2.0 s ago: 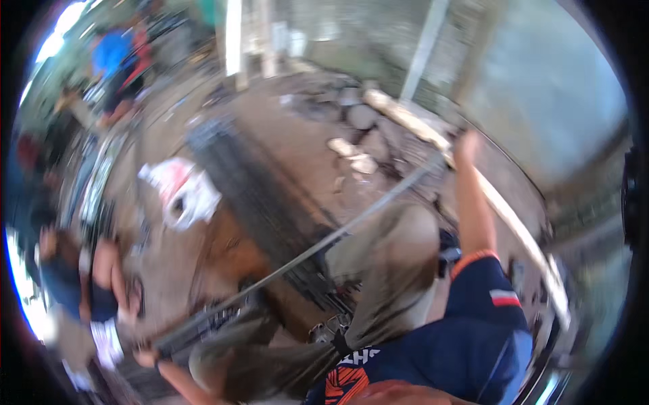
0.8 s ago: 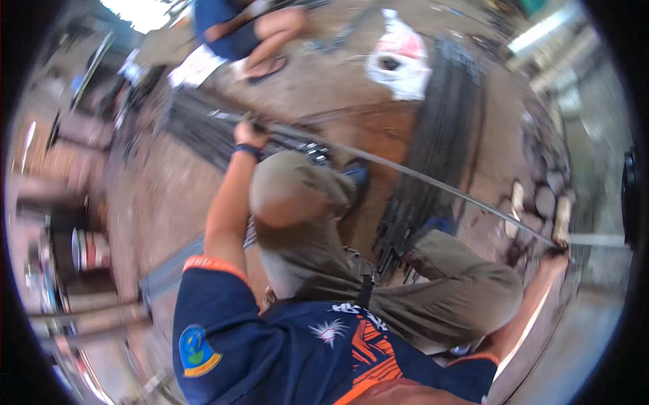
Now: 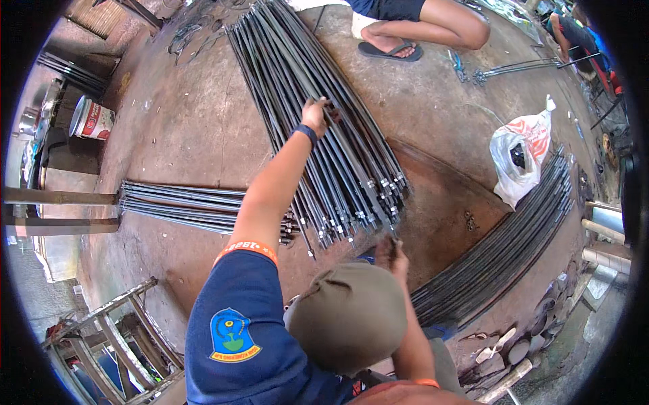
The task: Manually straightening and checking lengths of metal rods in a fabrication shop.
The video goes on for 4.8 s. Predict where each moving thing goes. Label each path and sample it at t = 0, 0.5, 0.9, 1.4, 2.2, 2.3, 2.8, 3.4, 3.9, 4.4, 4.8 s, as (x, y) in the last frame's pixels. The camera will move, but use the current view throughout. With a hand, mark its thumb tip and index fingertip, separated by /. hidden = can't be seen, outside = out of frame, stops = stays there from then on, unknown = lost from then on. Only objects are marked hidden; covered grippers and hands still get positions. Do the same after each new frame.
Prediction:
long steel rod with nuts: (342, 137) (336, 129) (343, 137) (337, 150) (339, 142) (339, 143) (339, 139) (345, 144) hidden hidden hidden
left hand: (324, 98)/(322, 98) (322, 95)/(324, 90) (327, 101)/(322, 97) (326, 111)/(322, 106) (317, 120)/(331, 115) (317, 120)/(331, 115) (315, 116)/(330, 112) (329, 128)/(343, 122) (353, 172)/(363, 168) (416, 203)/(428, 187) (509, 352)/(523, 335)
right hand: (401, 241)/(391, 238) (391, 224)/(382, 221) (389, 230)/(385, 236) (375, 223)/(381, 224) (372, 204)/(378, 200) (375, 208)/(381, 203) (375, 202)/(377, 199) (373, 202)/(383, 200) (399, 247)/(407, 243) (425, 319)/(428, 321) (422, 311)/(424, 311)

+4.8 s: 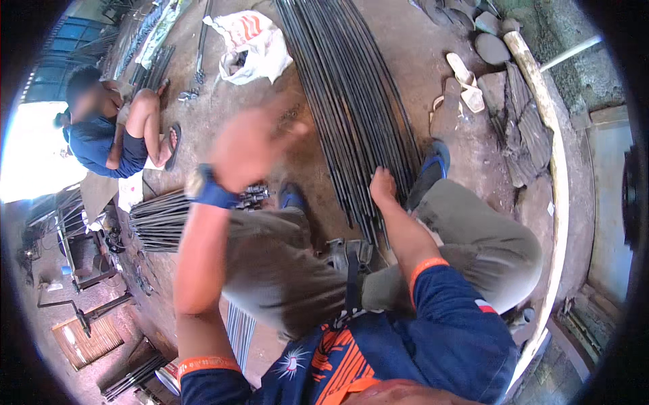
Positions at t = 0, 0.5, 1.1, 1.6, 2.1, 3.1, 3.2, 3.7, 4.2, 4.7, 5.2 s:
long dark threaded steel rod: hidden (356, 134) (354, 109) outside hidden (199, 78) (230, 89) (318, 115) (359, 114) (368, 98) (382, 88)
small metal hex nut: hidden hidden hidden hidden hidden hidden hidden hidden hidden (270, 63) (249, 23)
left hand: (299, 128)/(293, 104) (371, 158)/(366, 157) (354, 112)/(362, 116) outside unknown
right hand: (375, 176)/(379, 172) (373, 178)/(378, 175) (373, 172)/(375, 181) (341, 70)/(349, 83) (218, 41)/(248, 44) (361, 131)/(384, 134) (375, 152)/(397, 148) (376, 141)/(386, 149) (395, 143)/(410, 157) (408, 146)/(430, 162) (427, 148)/(427, 152)

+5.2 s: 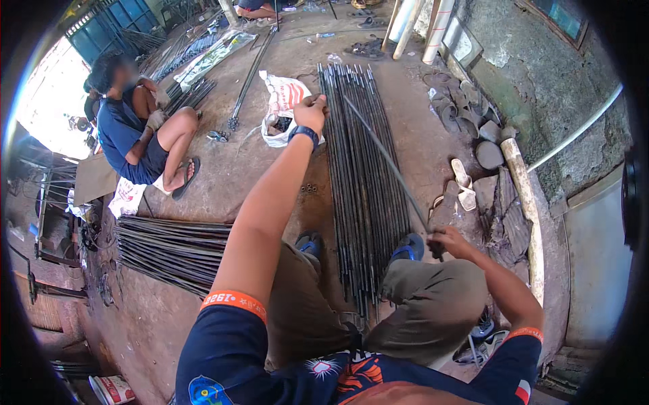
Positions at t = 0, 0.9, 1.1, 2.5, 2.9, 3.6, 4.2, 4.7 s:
long dark threaded steel rod: (403, 184) (396, 192) (394, 190) (373, 131) (366, 140) (363, 138) stops
small metal hex nut: (316, 99) (340, 108) (338, 107) (345, 94) (338, 103) stops
left hand: (324, 97)/(323, 97) (345, 100)/(345, 100) (343, 100)/(343, 99) (343, 84)/(346, 90) (336, 92)/(335, 96) (333, 99)/(335, 101) (338, 98)/(339, 97) (332, 96)/(334, 96)
right hand: (430, 236)/(428, 240) (417, 223)/(417, 240) (417, 223)/(417, 239) (374, 134)/(378, 146) (362, 138)/(370, 152) (358, 139)/(365, 153) (363, 136)/(368, 147) (361, 139)/(365, 146)

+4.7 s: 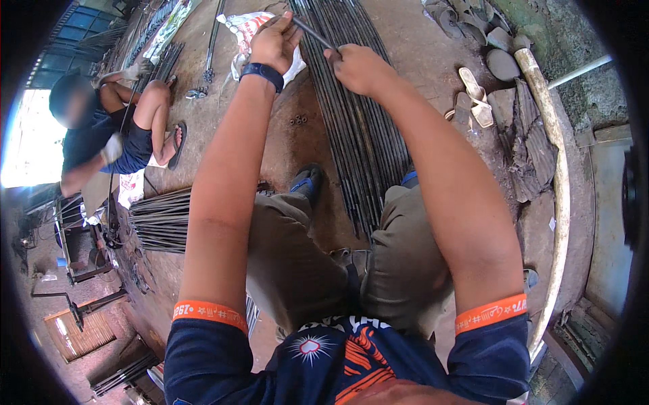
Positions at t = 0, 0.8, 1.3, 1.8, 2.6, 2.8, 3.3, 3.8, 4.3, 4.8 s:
small metal hex nut: (292, 19) (284, 17) (289, 20) (275, 20) (262, 19) (267, 20) (282, 16) stops
left hand: (283, 16)/(286, 15) (274, 11)/(284, 15) (283, 11)/(288, 12) (267, 14)/(273, 17) (254, 21)/(260, 19) (264, 20)/(268, 13) (273, 16)/(280, 17) (276, 22)/(270, 14) (280, 22)/(277, 11) (281, 21)/(278, 14)

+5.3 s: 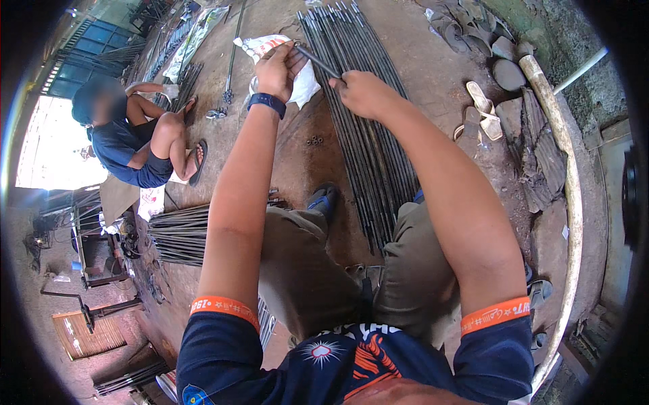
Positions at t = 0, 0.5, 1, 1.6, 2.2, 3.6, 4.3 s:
left hand: (287, 44)/(293, 43) (281, 46)/(291, 44) (282, 46)/(288, 44) (294, 45)/(297, 43) (295, 44)/(297, 43) (301, 39)/(303, 41) (284, 59)/(289, 64)

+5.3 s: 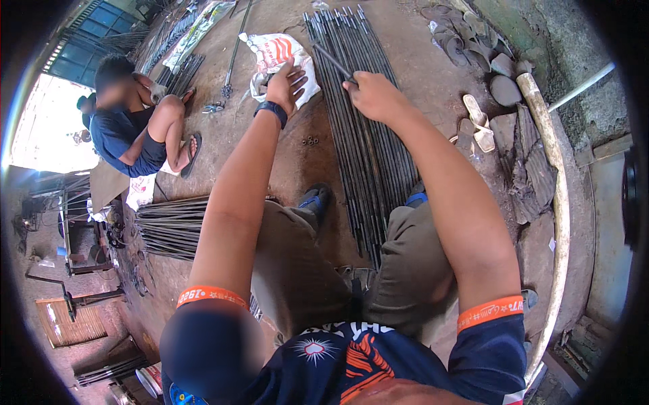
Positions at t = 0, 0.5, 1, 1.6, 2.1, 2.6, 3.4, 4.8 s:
left hand: (292, 59)/(300, 68) (306, 71)/(303, 77) (309, 40)/(315, 46) (308, 38)/(315, 43) (311, 36)/(317, 40) (308, 36)/(311, 46) (310, 39)/(319, 41) (305, 47)/(306, 55)

